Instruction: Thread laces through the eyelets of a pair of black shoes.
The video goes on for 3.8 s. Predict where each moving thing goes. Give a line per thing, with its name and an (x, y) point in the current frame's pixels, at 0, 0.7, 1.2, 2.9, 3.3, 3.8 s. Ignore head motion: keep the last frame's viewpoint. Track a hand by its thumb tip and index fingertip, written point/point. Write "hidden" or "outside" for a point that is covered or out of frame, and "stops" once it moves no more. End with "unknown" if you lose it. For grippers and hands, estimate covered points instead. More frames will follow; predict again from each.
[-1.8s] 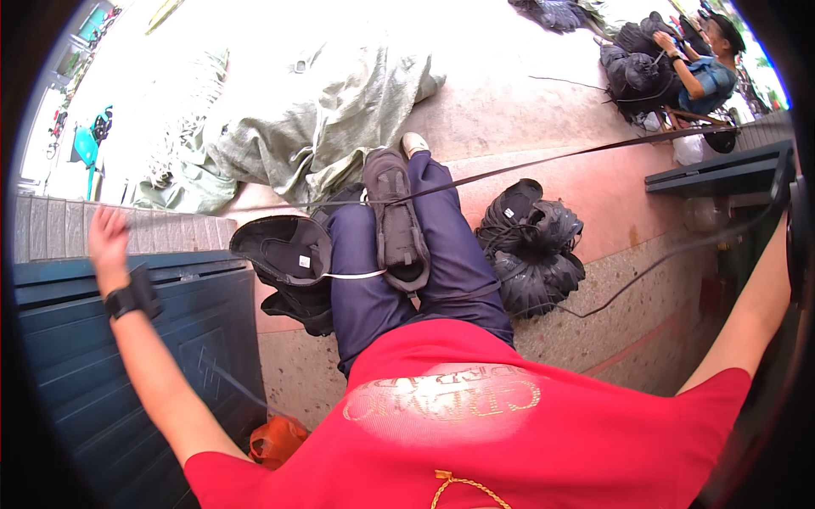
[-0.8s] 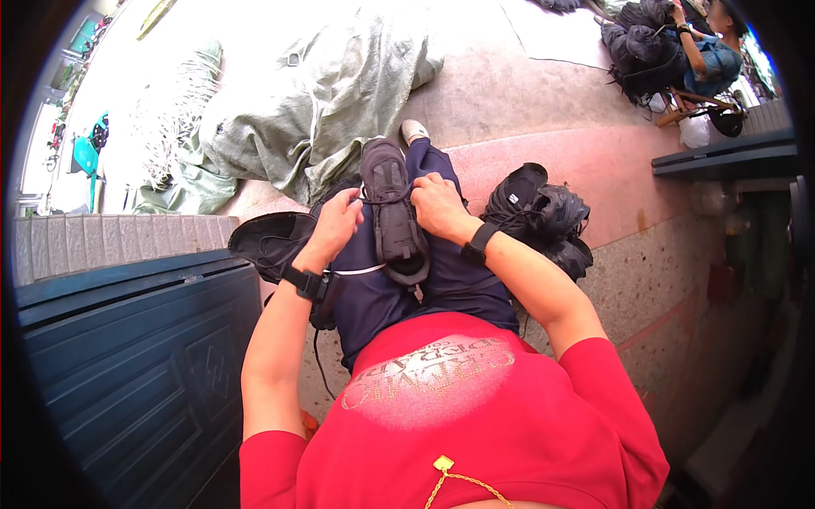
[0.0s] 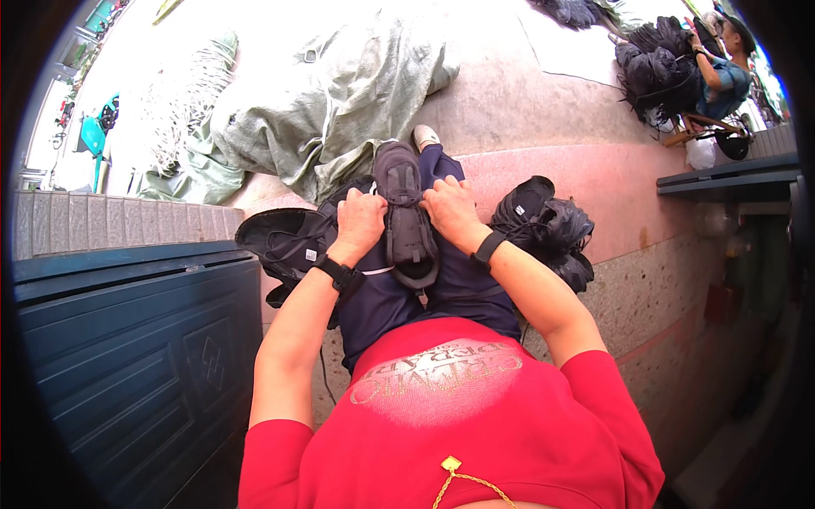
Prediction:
black shoelace: (402, 201) (405, 204) (415, 199) (441, 201) (406, 204) (396, 203)
left hand: (385, 211)/(382, 209) (387, 219)/(385, 209) (411, 199)/(404, 195) (432, 192)/(432, 189) (391, 222)/(377, 208) (385, 219)/(383, 205)

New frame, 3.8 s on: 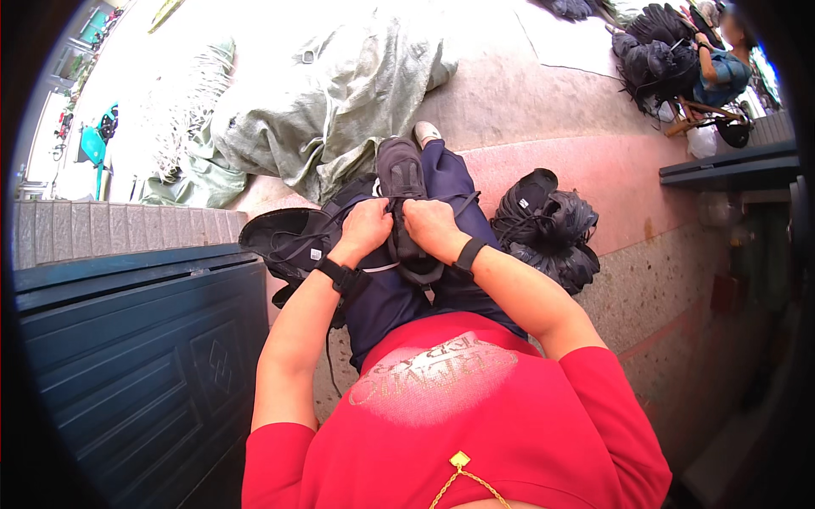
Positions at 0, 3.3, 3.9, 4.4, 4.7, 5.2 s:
left hand: (388, 216)/(385, 202) (369, 182)/(377, 202) (417, 204)/(399, 204) (384, 204)/(388, 209) (394, 217)/(392, 220) (401, 213)/(391, 209)
right hand: (407, 217)/(414, 217) (438, 208)/(438, 208) (433, 212)/(431, 204) (430, 216)/(437, 209) (432, 214)/(429, 206) (419, 239)/(415, 230)

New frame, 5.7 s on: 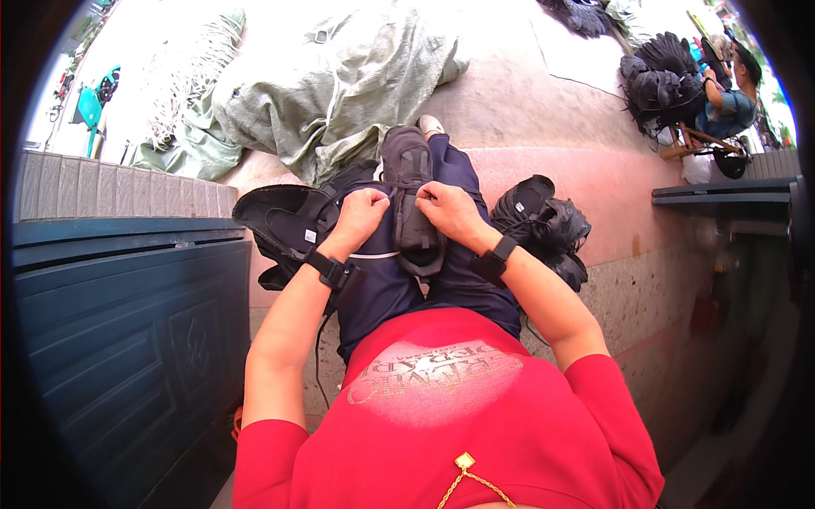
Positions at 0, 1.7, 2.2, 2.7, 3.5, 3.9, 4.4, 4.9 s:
black sneaker: (410, 199) (415, 201) (431, 206) (417, 201) stops
black shoelace: (405, 187) (428, 189) (455, 189) (418, 188) (413, 193) stops
left hand: (385, 201)/(384, 198) (383, 174)/(386, 176) (439, 194)/(441, 178) (210, 102)/(205, 119) (384, 199)/(387, 203) (379, 207)/(379, 207) (389, 206)/(385, 206) (398, 220)/(384, 205)
right hand: (420, 201)/(422, 196) (734, 79)/(736, 118) unknown

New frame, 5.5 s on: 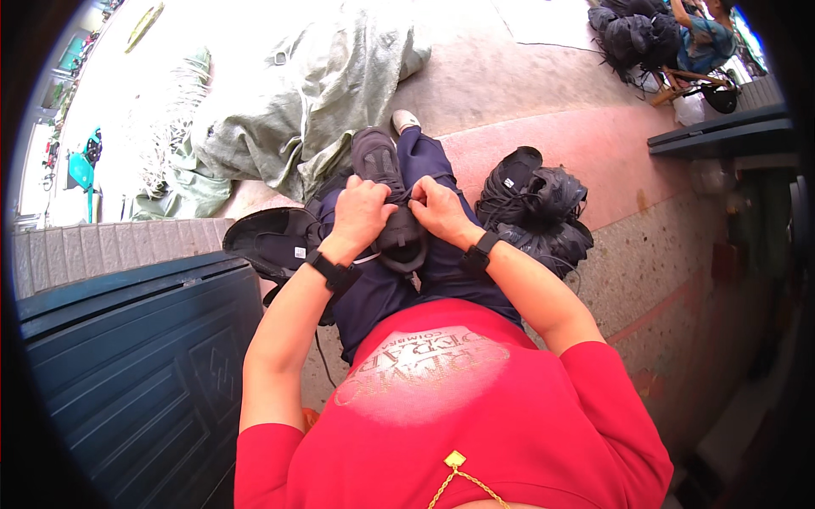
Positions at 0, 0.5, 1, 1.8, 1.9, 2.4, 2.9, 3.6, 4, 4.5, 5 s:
black shoelace: (397, 195) (391, 187) (398, 196) (383, 195) (380, 194) (387, 197) (386, 195) (381, 196) (381, 195) (379, 188) (388, 192)
left hand: (390, 206)/(383, 194) (386, 180)/(380, 177) (379, 205)/(378, 199) (346, 146)/(350, 140) (349, 174)/(349, 165) (381, 203)/(381, 199) (381, 201)/(380, 200) (372, 209)/(369, 205) (379, 210)/(379, 206) (388, 204)/(384, 202) (385, 195)/(385, 197)
right hand: (415, 203)/(414, 195) (412, 182)/(408, 181) unknown

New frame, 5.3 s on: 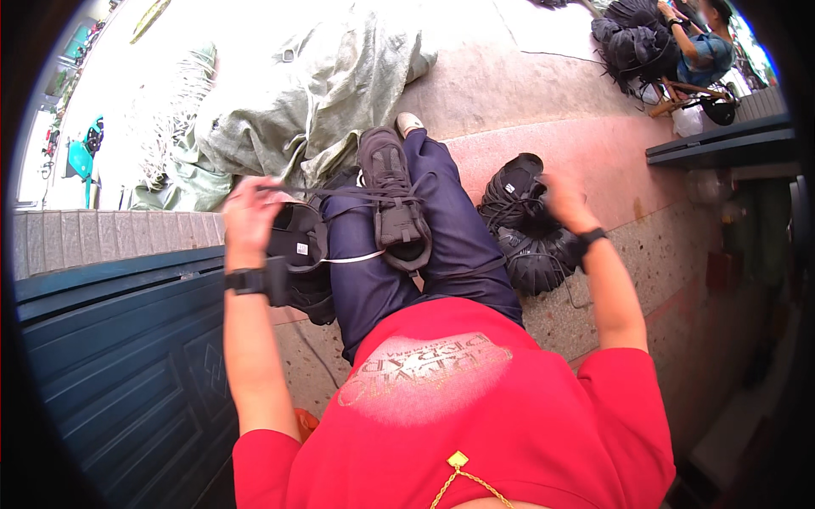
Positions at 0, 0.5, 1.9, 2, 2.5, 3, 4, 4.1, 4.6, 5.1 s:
left hand: (248, 185)/(258, 186) (156, 271)/(159, 274) (344, 195)/(349, 185) (331, 193)/(332, 187) (372, 198)/(368, 195) (375, 214)/(370, 207) (374, 201)/(369, 201) (374, 201)/(368, 201) (382, 203)/(376, 205) (375, 204)/(363, 214)
right hand: (556, 192)/(547, 186) (519, 194)/(515, 193) (440, 222)/(438, 216) (445, 217)/(441, 211) (624, 239)/(625, 237) (500, 202)/(500, 191) (415, 199)/(407, 186) (415, 199)/(405, 187) (411, 202)/(407, 192) (399, 195)/(394, 184)

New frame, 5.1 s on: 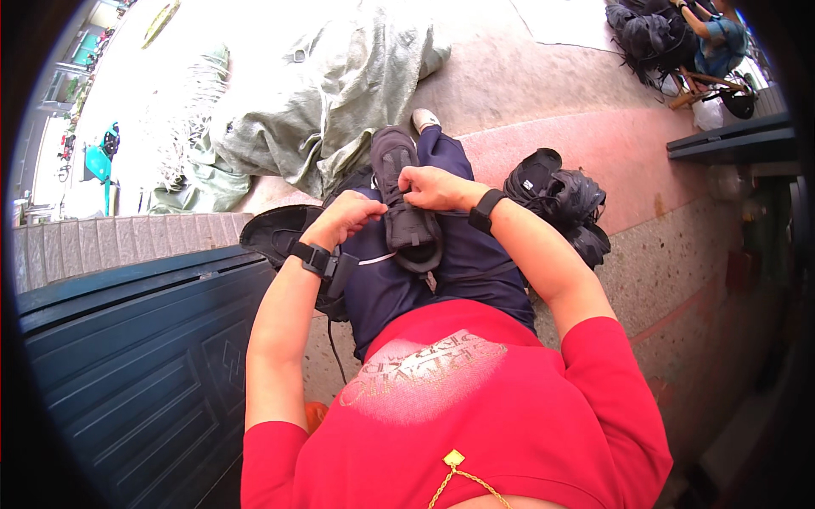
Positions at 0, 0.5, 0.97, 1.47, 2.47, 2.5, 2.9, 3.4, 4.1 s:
black shoelace: (396, 199) (404, 201) (388, 211) (403, 204) (405, 203) (405, 203) (403, 201) (404, 200) (430, 198)
left hand: (385, 207)/(373, 217) (322, 207)/(338, 197) (133, 221)/(140, 215) (381, 225)/(386, 223) (377, 214)/(375, 215) (377, 214)/(375, 214) (380, 211)/(378, 214) (391, 220)/(379, 216) (435, 186)/(434, 170)
right hand: (409, 197)/(404, 185) (458, 206)/(458, 208) (689, 172)/(686, 160) (443, 230)/(439, 230) (443, 207)/(442, 206) (444, 207)/(443, 205) (434, 212)/(435, 208) (427, 216)/(439, 212) (436, 212)/(437, 204)

